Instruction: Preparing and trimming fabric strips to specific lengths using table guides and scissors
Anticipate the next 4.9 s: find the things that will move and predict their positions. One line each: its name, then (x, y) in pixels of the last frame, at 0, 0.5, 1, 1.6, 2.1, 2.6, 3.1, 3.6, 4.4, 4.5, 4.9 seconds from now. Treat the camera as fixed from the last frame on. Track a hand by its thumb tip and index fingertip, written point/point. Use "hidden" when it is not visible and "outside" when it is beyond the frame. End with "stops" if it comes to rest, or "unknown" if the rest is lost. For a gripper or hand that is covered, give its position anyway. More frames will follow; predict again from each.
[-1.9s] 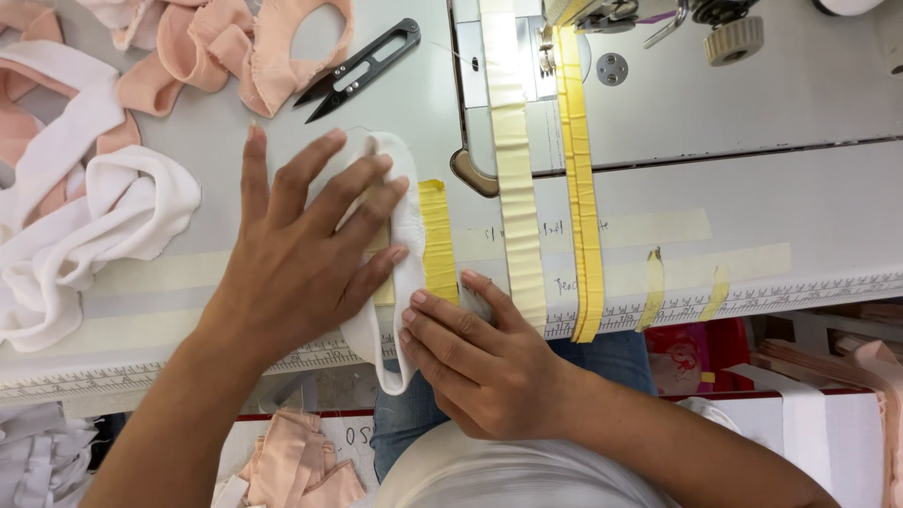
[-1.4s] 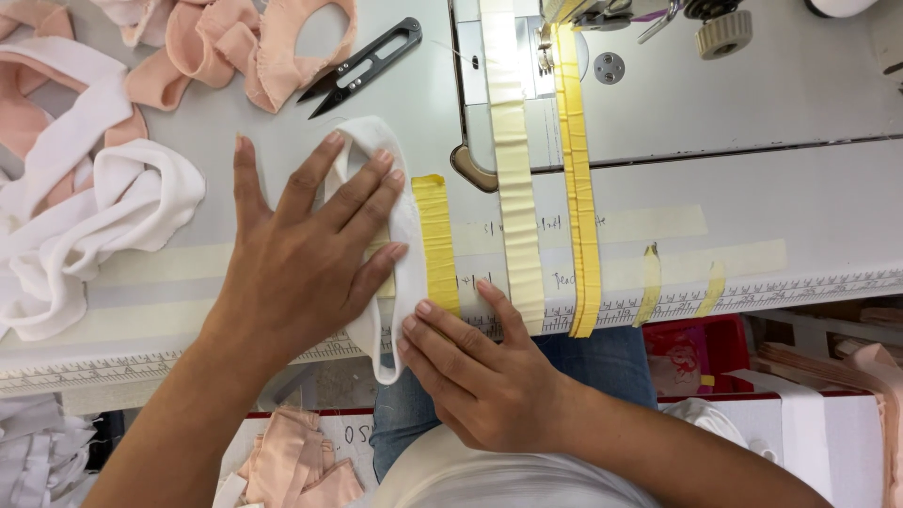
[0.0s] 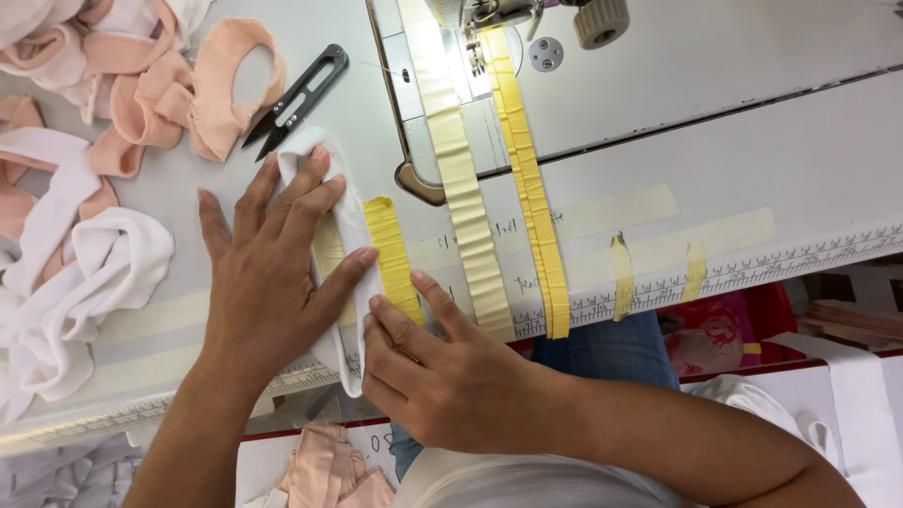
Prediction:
white fabric loop: (350, 257) (347, 261) (346, 263) (347, 264) (345, 266) (354, 262) (350, 266) (351, 276) (366, 375) (394, 399) (362, 380)
left hand: (366, 253)/(338, 190) (353, 252)/(339, 188) (351, 253)/(337, 192) (354, 281)/(338, 189) (354, 284)/(336, 193) (361, 284)/(341, 195) (361, 282)/(340, 193) (360, 280)/(339, 193) (196, 282)/(189, 221) (234, 328)/(221, 266) (330, 496)/(166, 380)
right hand: (376, 365)/(381, 360) (376, 368)/(370, 354) (390, 380)/(363, 352) (393, 378)/(369, 353) (390, 378)/(363, 352) (438, 410)/(411, 384) (370, 402)/(356, 381) (333, 419)/(348, 423) (418, 388)/(384, 403) (428, 367)/(372, 359) (444, 325)/(342, 289)

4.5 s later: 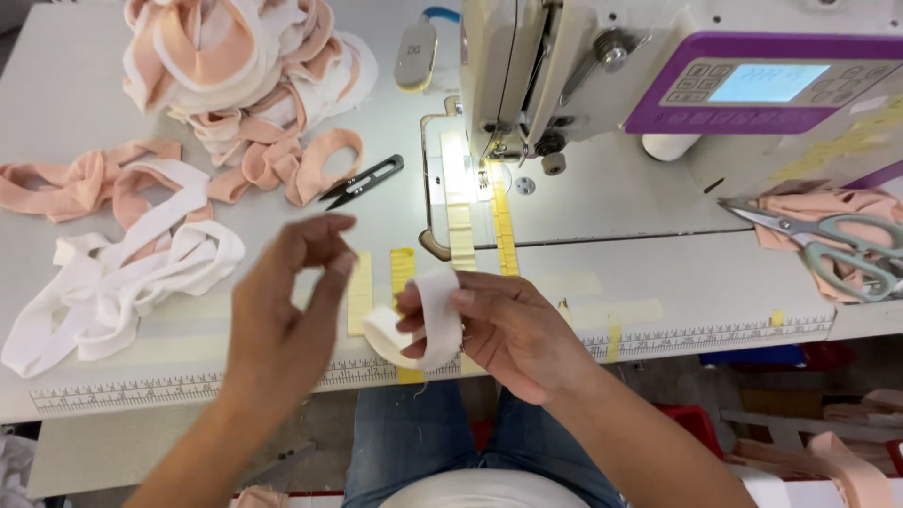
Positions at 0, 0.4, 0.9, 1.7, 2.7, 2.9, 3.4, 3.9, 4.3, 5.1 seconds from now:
white fabric loop: (427, 320) (442, 259) (397, 254) (419, 304) (395, 298) (382, 314) (383, 318) (412, 320) (374, 271) (320, 287)
left hand: (340, 266)/(349, 228) (421, 302)/(391, 215) (404, 193)/(422, 187) (354, 312)/(356, 307) (345, 317)/(348, 300) (366, 331)/(373, 308) (356, 302)/(351, 248) (350, 283)/(379, 251) (388, 299)/(409, 286) (258, 252)/(271, 249)
right hand: (455, 296)/(417, 299) (478, 249)/(430, 231) (400, 278)/(399, 246) (482, 309)/(495, 310) (438, 303)/(437, 273) (377, 328)/(379, 307) (393, 326)/(399, 331) (398, 295)/(404, 292) (398, 278)/(383, 256) (387, 348)/(396, 349)

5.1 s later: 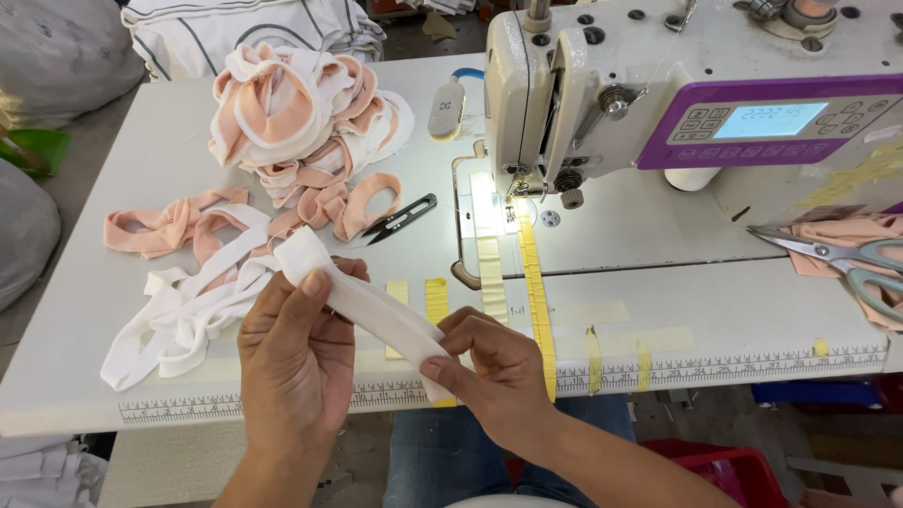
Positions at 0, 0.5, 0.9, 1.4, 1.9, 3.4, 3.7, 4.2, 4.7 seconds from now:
white fabric loop: (370, 308) (415, 336) (419, 329) (417, 334) (416, 340) (421, 338) (422, 335) stops
left hand: (321, 278)/(331, 275) (406, 263)/(405, 267) (417, 256)/(409, 237) (413, 256)/(406, 245) (413, 256)/(406, 250) (410, 282)/(414, 247) (403, 290)/(416, 246) (405, 295)/(419, 248) (410, 297)/(420, 247)
right hand: (426, 364)/(433, 364) (430, 404)/(418, 405) (424, 415)/(411, 387) (425, 419)/(409, 394) (419, 422)/(430, 416) (423, 430)/(417, 429) (421, 431)/(416, 427) (416, 426)/(412, 426) (412, 429)/(412, 426)

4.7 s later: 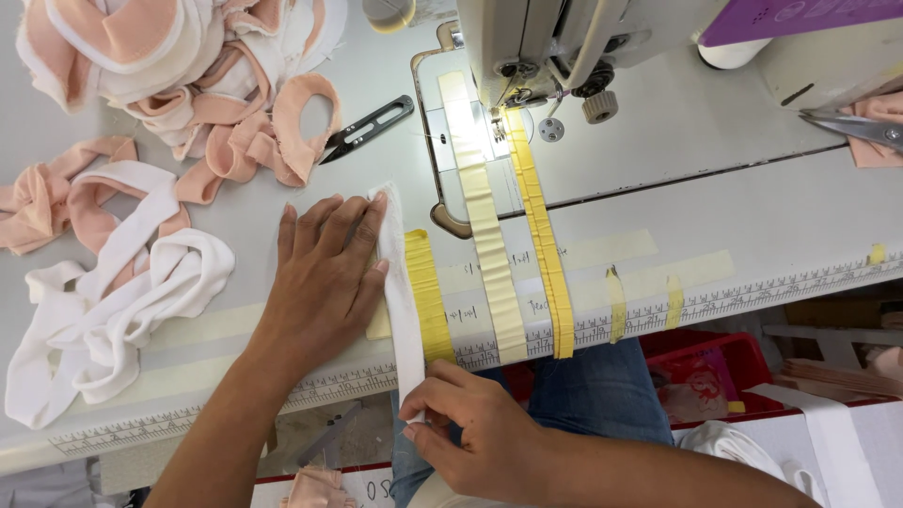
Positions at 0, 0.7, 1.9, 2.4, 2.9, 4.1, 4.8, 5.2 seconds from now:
white fabric loop: (402, 303) (402, 301) (488, 378) (487, 344) (458, 268) (487, 368) (365, 311) (430, 345)
left hand: (379, 263)/(380, 196) (369, 273)/(364, 218) (459, 324)/(462, 320) (447, 285)/(444, 287) (356, 272)/(363, 271) (370, 421)/(405, 377) (192, 332)/(176, 209) (311, 357)/(319, 297)
right hand: (408, 427)/(407, 423) (434, 414)/(418, 403) (486, 321)/(478, 315) (476, 294)/(495, 312) (560, 242)/(531, 258) (556, 293)/(556, 304) (521, 370)/(496, 375) (536, 326)/(511, 329)

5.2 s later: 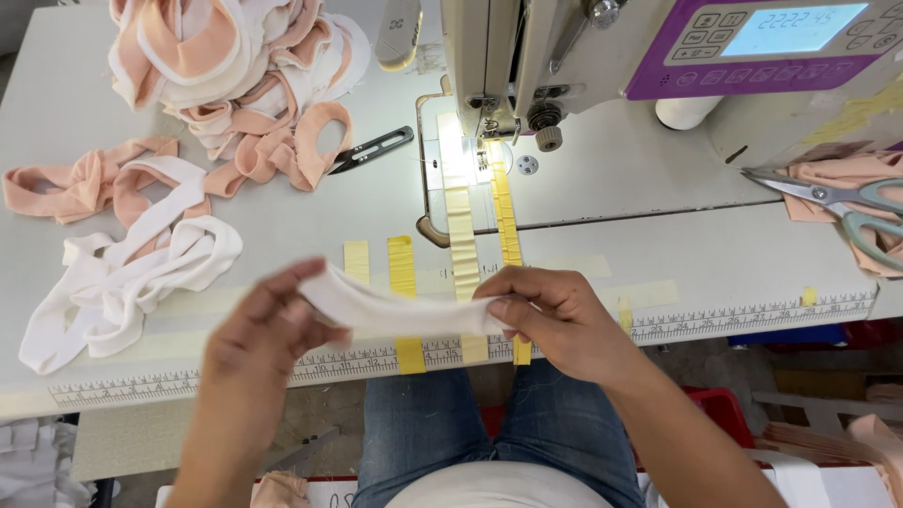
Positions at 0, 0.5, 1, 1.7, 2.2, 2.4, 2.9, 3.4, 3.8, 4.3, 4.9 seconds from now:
white fabric loop: (405, 312) (420, 342) (390, 321) (392, 332) (366, 349) (344, 359) (386, 305) (378, 288) (375, 266) stops
left hand: (305, 310)/(319, 265) (388, 336)/(396, 260) (351, 290)/(348, 226) (353, 264)/(366, 243) (310, 298)/(316, 294) unknown
right hand: (494, 304)/(473, 306) (497, 284)/(482, 280) (422, 385)/(415, 399) (413, 391)/(401, 364) (407, 400)/(403, 414) (421, 406)/(409, 405) (402, 386)/(390, 368) (388, 368)/(377, 323) (395, 356)/(383, 328) (389, 339)/(381, 330) (387, 351)/(377, 336)

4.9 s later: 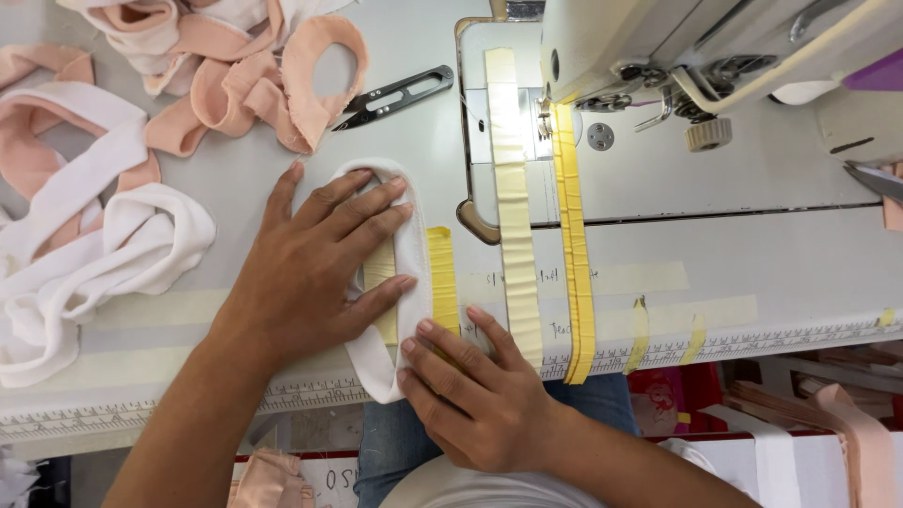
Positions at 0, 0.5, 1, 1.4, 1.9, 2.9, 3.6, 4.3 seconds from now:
white fabric loop: (401, 278) (410, 280) (392, 293) (398, 295) (405, 312) (376, 299) (507, 434) (569, 402)
large scissors with grey-green handles: (878, 182) (878, 182) (878, 182) (878, 182) outside (712, 312) (774, 384) (774, 384)
left hand: (408, 277)/(406, 211) (413, 305)/(415, 207) (396, 314)/(405, 210) (402, 318)/(407, 213) (416, 340)/(408, 238) (392, 393)/(398, 373) (501, 451)/(522, 447) (523, 437)/(527, 429)
right hand: (420, 402)/(403, 378) (429, 406)/(410, 379) (548, 446)/(508, 404) outside outside (724, 351)/(749, 304) (518, 469)/(512, 412) (681, 417)/(564, 318)

